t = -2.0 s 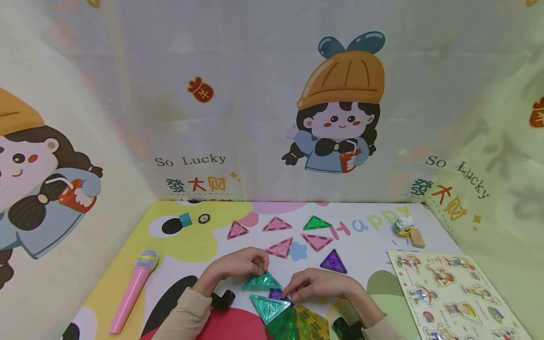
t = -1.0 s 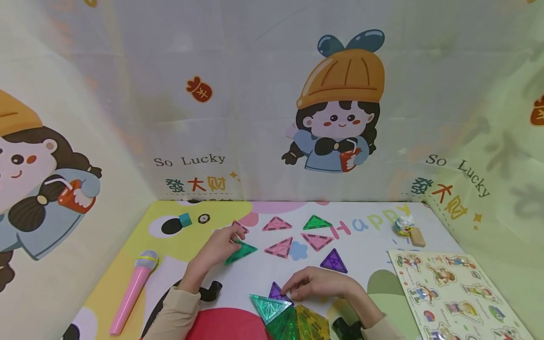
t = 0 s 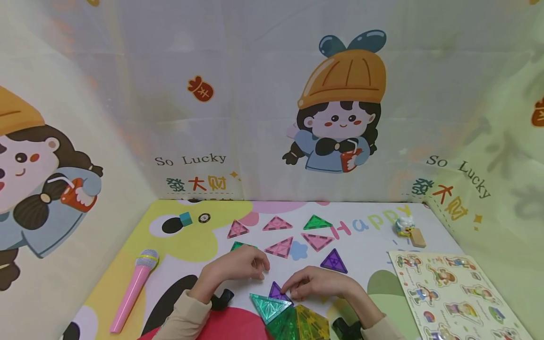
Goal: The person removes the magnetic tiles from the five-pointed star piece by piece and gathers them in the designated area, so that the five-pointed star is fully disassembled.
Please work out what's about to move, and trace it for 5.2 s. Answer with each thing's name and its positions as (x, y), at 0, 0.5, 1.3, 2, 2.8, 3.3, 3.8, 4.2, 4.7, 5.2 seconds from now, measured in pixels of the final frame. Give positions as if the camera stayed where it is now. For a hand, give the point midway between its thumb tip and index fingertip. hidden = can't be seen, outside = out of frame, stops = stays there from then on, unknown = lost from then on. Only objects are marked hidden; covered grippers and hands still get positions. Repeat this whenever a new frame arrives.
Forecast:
purple triangular magnetic tile: (276, 292) (276, 292) (278, 293) (278, 297) (277, 298) (275, 298) (274, 299) (267, 290) (227, 251) (217, 250)
left hand: (264, 280) (274, 292) (275, 297) (275, 302) (272, 302) (273, 307) (272, 310) (265, 293) (223, 251) (211, 249)

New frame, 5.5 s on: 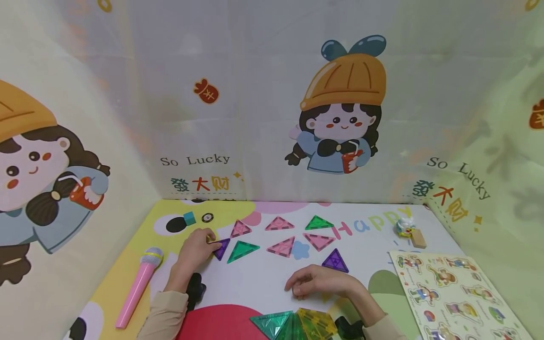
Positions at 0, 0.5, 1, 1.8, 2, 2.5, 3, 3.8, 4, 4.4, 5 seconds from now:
green triangular magnetic tile: (271, 324) (271, 324) (271, 324) (277, 316) (276, 316) (275, 312) (268, 299) (233, 276) (225, 276) (214, 275) (214, 275)
green triangular magnetic tile: (286, 331) (286, 331) (286, 331) (287, 332) (288, 330) (292, 318) (291, 302) (292, 303) (292, 303) (293, 303) (296, 306)
green triangular magnetic tile: (298, 332) (298, 332) (298, 332) hidden hidden hidden hidden hidden hidden hidden (301, 293)
left hand: (215, 246) (229, 243) (263, 287) (277, 326) (277, 324) (273, 317) (266, 302) (231, 277) (222, 277) (236, 274) (269, 294)
right hand: (291, 294) (292, 337) (295, 319) (291, 337) (286, 334) (282, 328) (287, 314) (290, 313) (289, 313) (290, 312) (297, 295)

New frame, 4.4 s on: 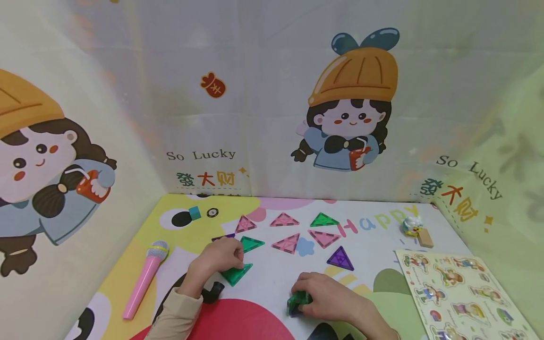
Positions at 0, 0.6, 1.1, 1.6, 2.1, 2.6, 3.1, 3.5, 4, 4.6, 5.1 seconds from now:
green triangular magnetic tile: (298, 300) (302, 303) (294, 284) (289, 274) (274, 270) (272, 274) (274, 280) stops
green triangular magnetic tile: hidden (306, 291) (304, 275) (304, 271) (299, 270) (299, 269) (298, 268) (297, 270) (294, 272) (292, 265) (291, 266)
left hand: (241, 269) (274, 290) (290, 294) (282, 283) (266, 268) (267, 270) (271, 270) (295, 276) (289, 267) (282, 263) (281, 263)
right hand: (295, 309) (302, 292) (302, 281) (301, 277) (304, 275) (304, 275) (304, 274) (298, 277) (305, 287) (308, 290) (306, 293)

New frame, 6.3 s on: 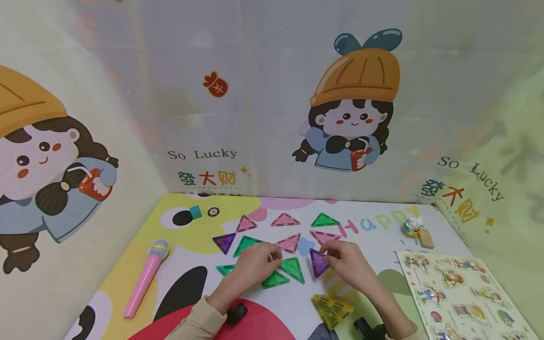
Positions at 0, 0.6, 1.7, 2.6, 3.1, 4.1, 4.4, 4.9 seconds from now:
purple triangular magnetic tile: (319, 263) (320, 274) stops
green triangular magnetic tile: hidden hidden (324, 316) (298, 299) (293, 295) (287, 296) (283, 293) (289, 289)
yellow triangular magnetic tile: (339, 307) (339, 307) (326, 295) (313, 278) (313, 274) (309, 280) (307, 282) (308, 277)
yellow triangular magnetic tile: (326, 313) (326, 313) (318, 299) (303, 280) (304, 278) (301, 283) (295, 283) (296, 277)
left hand: (282, 264) (281, 264) (290, 275) (302, 287) (298, 283) (299, 285) (295, 281) (290, 281)
right hand: (324, 260) (328, 273) (324, 308) (312, 282) (307, 281) (308, 287) (309, 287) (311, 280)

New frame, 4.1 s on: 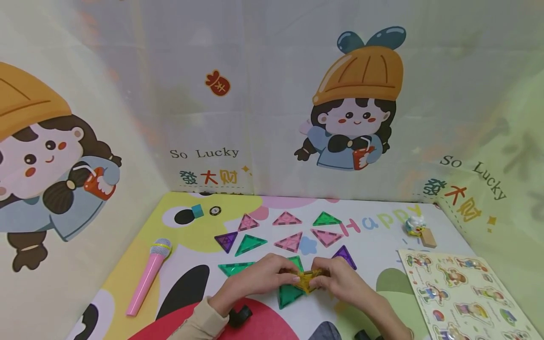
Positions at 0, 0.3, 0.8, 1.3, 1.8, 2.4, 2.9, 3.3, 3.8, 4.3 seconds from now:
green triangular magnetic tile: (289, 295) (286, 292) (291, 287) (296, 279) (301, 279) (305, 287) (304, 295) (304, 292) (305, 295) (312, 288)
yellow triangular magnetic tile: (312, 279) (309, 280) (310, 276) (316, 267) (320, 266) (355, 234) (358, 247) (360, 258) stops
yellow triangular magnetic tile: (303, 281) (298, 281) (298, 276) (304, 269) (308, 268) (318, 287) (313, 293) (298, 278) (296, 278) (301, 290)
left hand: (301, 283) (298, 279) (293, 279) (292, 276) (295, 271) (299, 288) stops
right hand: (311, 286) (312, 286) (313, 278) (318, 270) (320, 269) (362, 240) unknown

